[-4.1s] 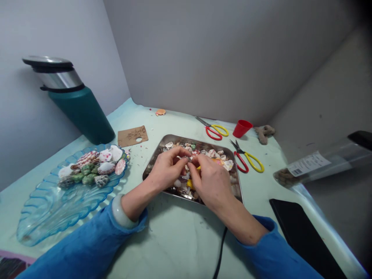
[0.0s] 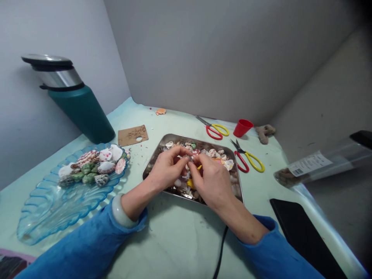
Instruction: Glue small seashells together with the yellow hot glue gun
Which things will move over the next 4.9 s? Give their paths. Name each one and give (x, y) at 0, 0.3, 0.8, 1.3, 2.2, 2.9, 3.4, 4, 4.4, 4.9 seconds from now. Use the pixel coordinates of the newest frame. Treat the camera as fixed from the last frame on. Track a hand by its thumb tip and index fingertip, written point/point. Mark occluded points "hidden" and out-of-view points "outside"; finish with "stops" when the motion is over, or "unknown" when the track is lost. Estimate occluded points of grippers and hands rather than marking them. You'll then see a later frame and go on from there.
right hand: (193, 163)/(193, 166) (193, 163)/(194, 168) (193, 162)/(194, 167) (194, 161)/(194, 165) (191, 162)/(194, 169) (190, 163)/(192, 159) (190, 160)/(192, 159) (191, 160)/(192, 158) (191, 161)/(191, 158) (192, 162)/(192, 154)

